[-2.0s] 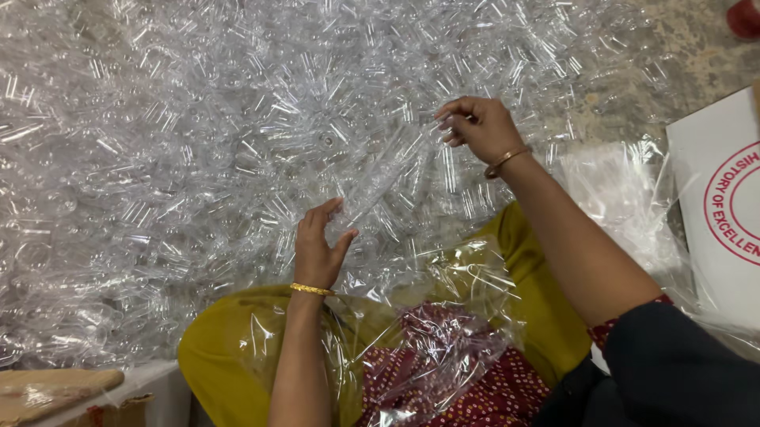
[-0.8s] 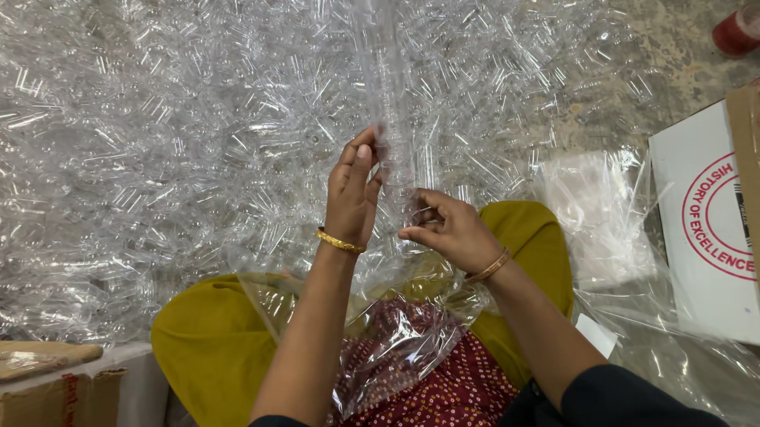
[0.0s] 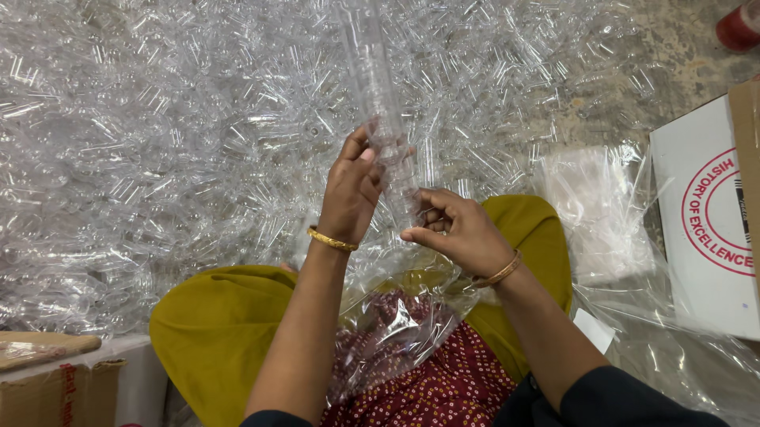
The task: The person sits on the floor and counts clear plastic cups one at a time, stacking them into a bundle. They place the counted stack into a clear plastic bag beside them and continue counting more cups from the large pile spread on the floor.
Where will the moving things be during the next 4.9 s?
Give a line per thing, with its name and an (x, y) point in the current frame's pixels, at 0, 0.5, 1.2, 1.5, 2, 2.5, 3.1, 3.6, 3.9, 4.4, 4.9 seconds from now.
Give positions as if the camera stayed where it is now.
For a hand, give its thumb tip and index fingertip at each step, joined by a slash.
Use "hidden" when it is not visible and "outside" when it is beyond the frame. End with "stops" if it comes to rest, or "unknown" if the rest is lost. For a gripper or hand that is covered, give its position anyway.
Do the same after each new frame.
stack of clear plastic cups: (382, 116) (375, 132) (378, 132) (386, 144) (419, 138) (698, 116) (632, 225) (501, 259) (412, 265) stops
clear plastic bag: (386, 326) (386, 326) (386, 326) (386, 326) (381, 309) (506, 259) (455, 245) (491, 220) (493, 262) (461, 289) (461, 289)
left hand: (372, 154)/(377, 123) (368, 160)/(379, 126) (357, 149)/(380, 131) (361, 153)/(392, 132) (436, 251)/(432, 236) (503, 231)/(562, 204) (551, 238)/(550, 234) (614, 250)/(641, 223) (642, 379)/(645, 377) (377, 212)/(358, 184) (313, 202)/(328, 190)
right hand: (406, 238)/(411, 205) (408, 240)/(413, 199) (410, 247)/(416, 195) (412, 251)/(418, 200) (429, 243)/(438, 196) (628, 227)/(668, 184) (654, 300)/(671, 260) (575, 278)/(555, 251) (431, 320)/(414, 294) (657, 367)/(603, 332) (404, 165)/(385, 148)

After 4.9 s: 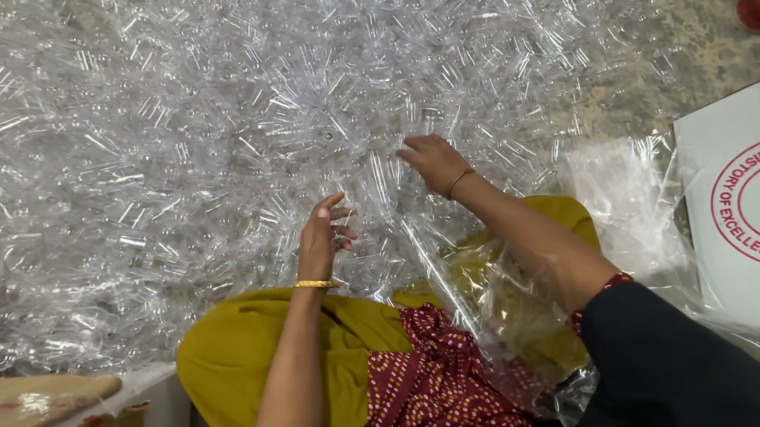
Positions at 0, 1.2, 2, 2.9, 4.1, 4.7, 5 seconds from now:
stack of clear plastic cups: (342, 228) (331, 217) (344, 221) (341, 236) (324, 215) (334, 207) (341, 184)
left hand: (328, 210)/(340, 195) (315, 202)/(317, 177) (325, 204)/(327, 175) (323, 256)/(319, 187) (329, 243)/(304, 206) (336, 239)/(318, 197) (334, 240)/(310, 200)
right hand: (416, 164)/(396, 147) (349, 206)/(340, 179) (428, 188)/(421, 160) (405, 201)/(409, 173) (403, 145)/(402, 120) (399, 147)/(413, 112) (376, 161)/(378, 144)

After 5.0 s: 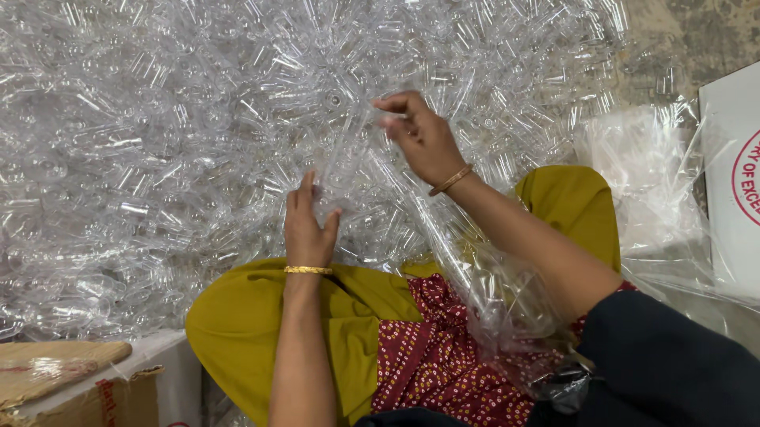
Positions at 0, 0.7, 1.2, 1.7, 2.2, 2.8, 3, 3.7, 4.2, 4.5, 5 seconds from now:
clear plastic bag: (501, 285) (501, 285) (501, 285) (501, 285) (501, 285) (501, 285) (501, 285) (501, 285) (501, 285) (500, 311) (443, 164)
stack of clear plastic cups: (347, 154) (354, 162) (344, 143) (378, 120) (384, 184) (399, 189) (399, 181) (405, 176) (417, 172) (469, 128) (649, 88)
left hand: (339, 212)/(315, 171) (322, 216)/(312, 178) (340, 204)/(315, 170) (391, 199)/(386, 168) (342, 137)/(342, 109) (356, 142)/(360, 120) (351, 145)/(370, 121) (369, 147)/(382, 127) (374, 160)/(390, 145) (452, 291)/(450, 281) (362, 52)/(375, 43)
right hand: (383, 130)/(385, 112) (406, 120)/(398, 112) (423, 155)/(435, 120) (400, 238)/(399, 201) (417, 274)/(420, 234) (430, 273)/(429, 233) (433, 269)/(429, 225) (433, 262)/(435, 217) (432, 257)/(443, 215) (460, 222)/(478, 182) (560, 185)/(593, 144)

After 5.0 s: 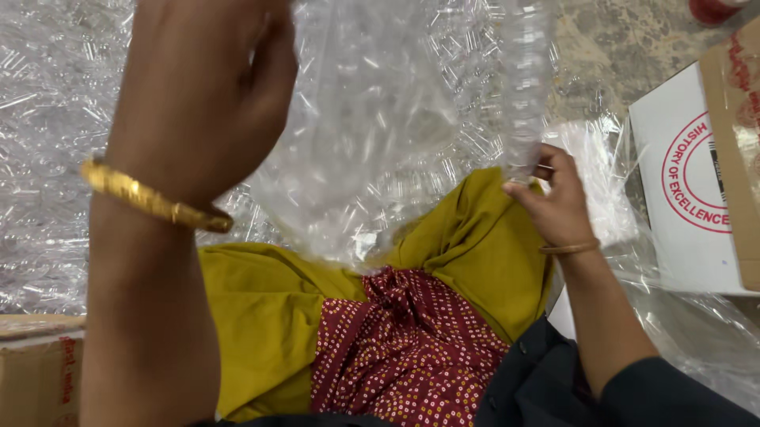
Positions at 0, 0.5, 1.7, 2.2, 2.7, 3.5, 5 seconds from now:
clear plastic bag: (350, 136) (466, 165) (474, 214) stops
stack of clear plastic cups: (526, 83) (631, 206) (418, 211) stops
stack of clear plastic cups: hidden hidden hidden (293, 220) (340, 224) (353, 219) (308, 229)
left hand: (272, 45)/(285, 40) (518, 193)/(571, 152) (375, 188)/(373, 172) (316, 222)/(297, 197) (353, 234)/(337, 198) (339, 223)/(344, 195) (285, 196)/(313, 192)
right hand: (505, 187)/(531, 150) (617, 298)/(636, 263) (676, 187)/(683, 181) (364, 236)/(361, 218) (363, 222)/(356, 221) (372, 210)/(373, 204) (438, 205)/(420, 187)

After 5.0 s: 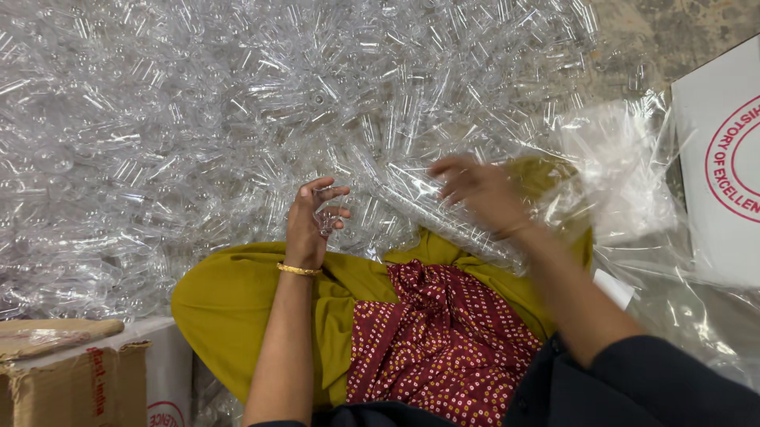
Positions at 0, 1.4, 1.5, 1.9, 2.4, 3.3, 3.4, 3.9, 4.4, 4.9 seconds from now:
stack of clear plastic cups: (325, 219) (323, 203) (324, 204) (339, 219) (334, 212) (329, 202) (330, 203) (343, 188) (354, 189) (342, 209)
left hand: (302, 186)/(329, 180) (306, 189)/(323, 175) (297, 184)/(322, 169) (320, 184)/(348, 180) (307, 186)/(334, 170) (323, 188)/(317, 174) (331, 189)/(320, 175) (339, 195)/(315, 174) (328, 190)/(329, 170) (319, 189)/(338, 164)
right hand: (461, 193)/(443, 174) (394, 210)/(393, 212) (387, 225)/(388, 202) (399, 171)/(397, 158) (380, 189)/(367, 184) (380, 162)/(379, 128) (384, 160)/(377, 133) (386, 173)/(376, 141) (397, 177)/(389, 147) (407, 147)/(400, 116)

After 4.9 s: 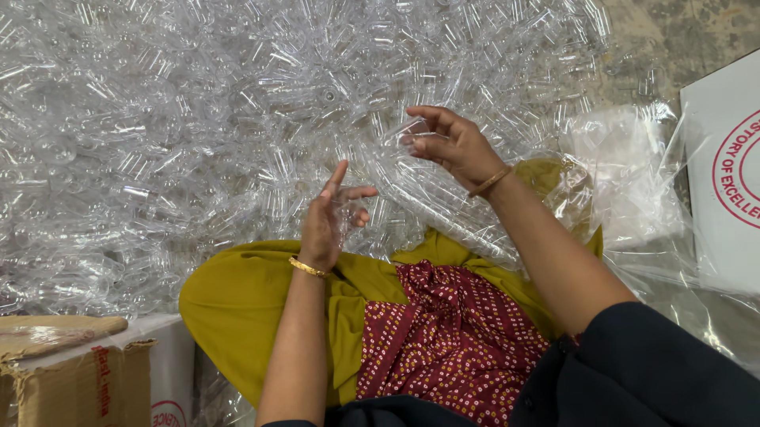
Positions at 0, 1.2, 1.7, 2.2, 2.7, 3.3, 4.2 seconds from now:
stack of clear plastic cups: (348, 208) (310, 173) (340, 153) (349, 139) (308, 129) (333, 132) (350, 201)
left hand: (326, 186)/(345, 162) (317, 185)/(263, 138) (311, 197)/(309, 154) (336, 196)/(316, 159) (335, 180)/(312, 150) (358, 193)/(345, 160) (304, 159)/(295, 137)
right hand: (417, 146)/(410, 115) (403, 177)/(400, 152) (415, 138)/(400, 129) (383, 96)/(369, 86) (378, 211)/(374, 179) (376, 223)/(375, 196) (398, 262)/(399, 232)

